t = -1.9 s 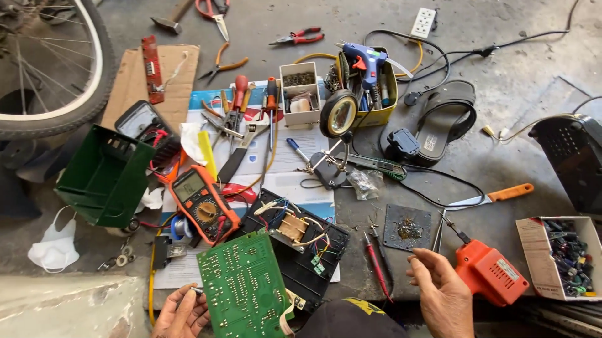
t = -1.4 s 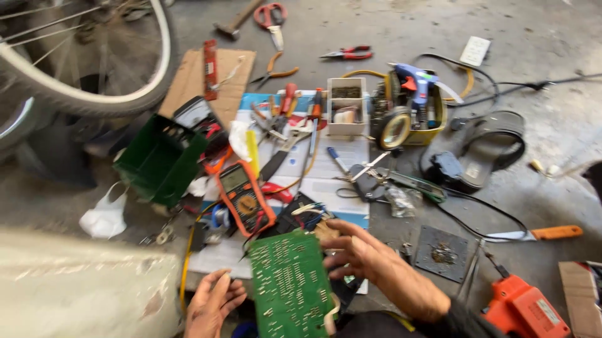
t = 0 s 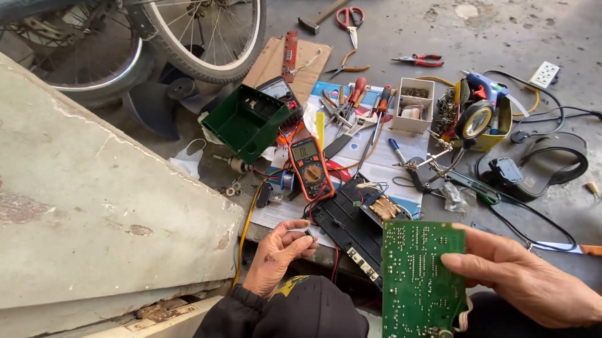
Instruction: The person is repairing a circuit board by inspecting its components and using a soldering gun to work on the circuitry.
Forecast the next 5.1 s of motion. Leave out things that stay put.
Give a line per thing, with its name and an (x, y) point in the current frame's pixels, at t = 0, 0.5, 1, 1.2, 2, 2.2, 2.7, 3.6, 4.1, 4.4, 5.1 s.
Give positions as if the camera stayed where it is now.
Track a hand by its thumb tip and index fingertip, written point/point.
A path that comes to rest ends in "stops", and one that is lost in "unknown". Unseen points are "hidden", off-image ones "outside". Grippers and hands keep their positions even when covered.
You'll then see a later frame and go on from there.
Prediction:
green circuit board: (423, 279) (407, 270) (399, 258) stops
small black capacitor: (309, 235) (313, 227) (333, 219) (343, 215) (418, 187) (455, 191) (460, 183) (455, 188) (450, 190) (447, 192) (441, 193)
small black capacitor: hidden hidden (333, 222) (345, 218) (420, 190) (453, 178) (459, 185) (449, 189) (444, 192) (439, 194) (426, 195)
left hand: (307, 241)/(308, 223) (308, 228)/(309, 222) (332, 228)/(334, 217) (330, 228)/(335, 218) (417, 222)/(430, 188) (467, 206)/(463, 168) (465, 200)/(463, 169) (454, 207)/(460, 180) (451, 210)/(456, 178) (446, 211)/(454, 182) (442, 208)/(448, 185)
right hand: (449, 256)/(418, 247) (429, 247)/(404, 236) (483, 225)/(487, 200) (542, 268)/(536, 237) (412, 215)/(417, 188) (477, 189)/(466, 171) (474, 200)/(466, 185) (468, 197)/(452, 184) (465, 199)/(449, 185) (459, 199)/(444, 186) (443, 199)/(424, 188)

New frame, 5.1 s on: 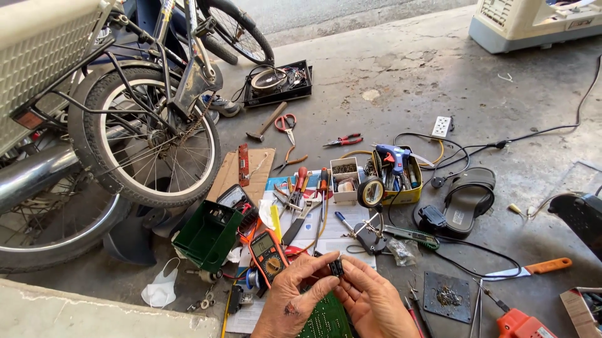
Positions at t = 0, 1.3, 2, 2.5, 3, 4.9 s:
orange-handled knife: (528, 270) (528, 270) (528, 270) (528, 270) (528, 270) outside
small black capacitor: (334, 269) (338, 270) (298, 307) (295, 306) (298, 310) hidden
left hand: (335, 282)/(340, 259) (282, 296)/(282, 282) (289, 321)/(293, 307) (287, 317)/(289, 305) (293, 323)/(297, 305) (317, 297)/(313, 285)
right hand: (351, 268)/(339, 260) (349, 268)/(348, 253) (337, 294)/(326, 275) (323, 304)/(319, 280) (312, 318)/(311, 281) (567, 255)/(583, 264)

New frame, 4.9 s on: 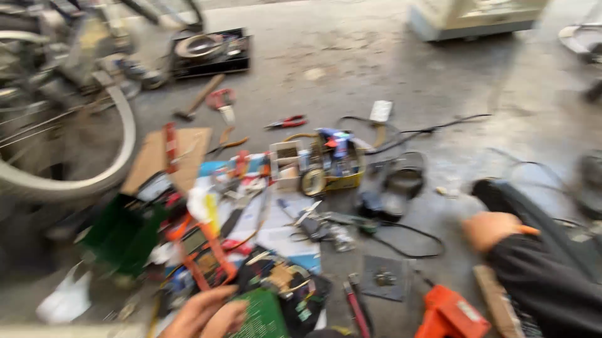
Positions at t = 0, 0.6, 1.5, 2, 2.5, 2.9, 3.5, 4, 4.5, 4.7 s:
orange-handled knife: (522, 229) outside (250, 324) (242, 333) (249, 326) (248, 324) (238, 329) (244, 326) (245, 322) (240, 325)
left hand: (233, 311)/(230, 297) (203, 328)/(216, 311) outside/(209, 314) (208, 334)/(218, 314) (206, 335)/(222, 319) (205, 336)/(216, 317) (206, 337)/(215, 313) stops
right hand: (470, 235)/(481, 242) (268, 330)/(253, 290) (261, 318)/(243, 299) (247, 333)/(237, 305) (261, 322)/(241, 304) (261, 321)/(244, 302) (248, 330)/(237, 302) (256, 324)/(242, 299) (260, 320)/(241, 300) (247, 329)/(240, 299)

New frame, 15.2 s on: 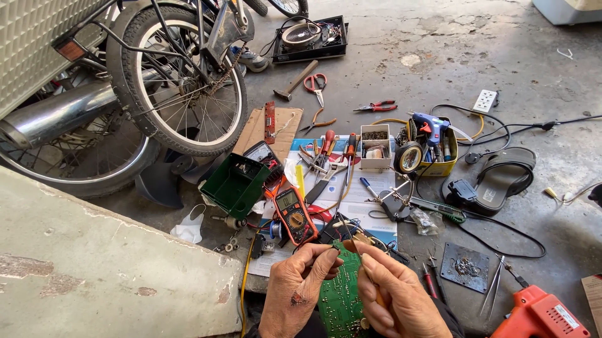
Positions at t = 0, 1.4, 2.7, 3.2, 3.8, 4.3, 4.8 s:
orange-handled knife: (362, 263) (353, 267) (355, 267) (356, 262) (359, 263) (356, 266) (350, 270)
right hand: (369, 258)/(349, 242) (361, 265)/(345, 245) (363, 262)/(343, 247) (368, 262)/(348, 248) (369, 260)/(348, 245) (365, 262)/(347, 245) (358, 267)/(344, 244)

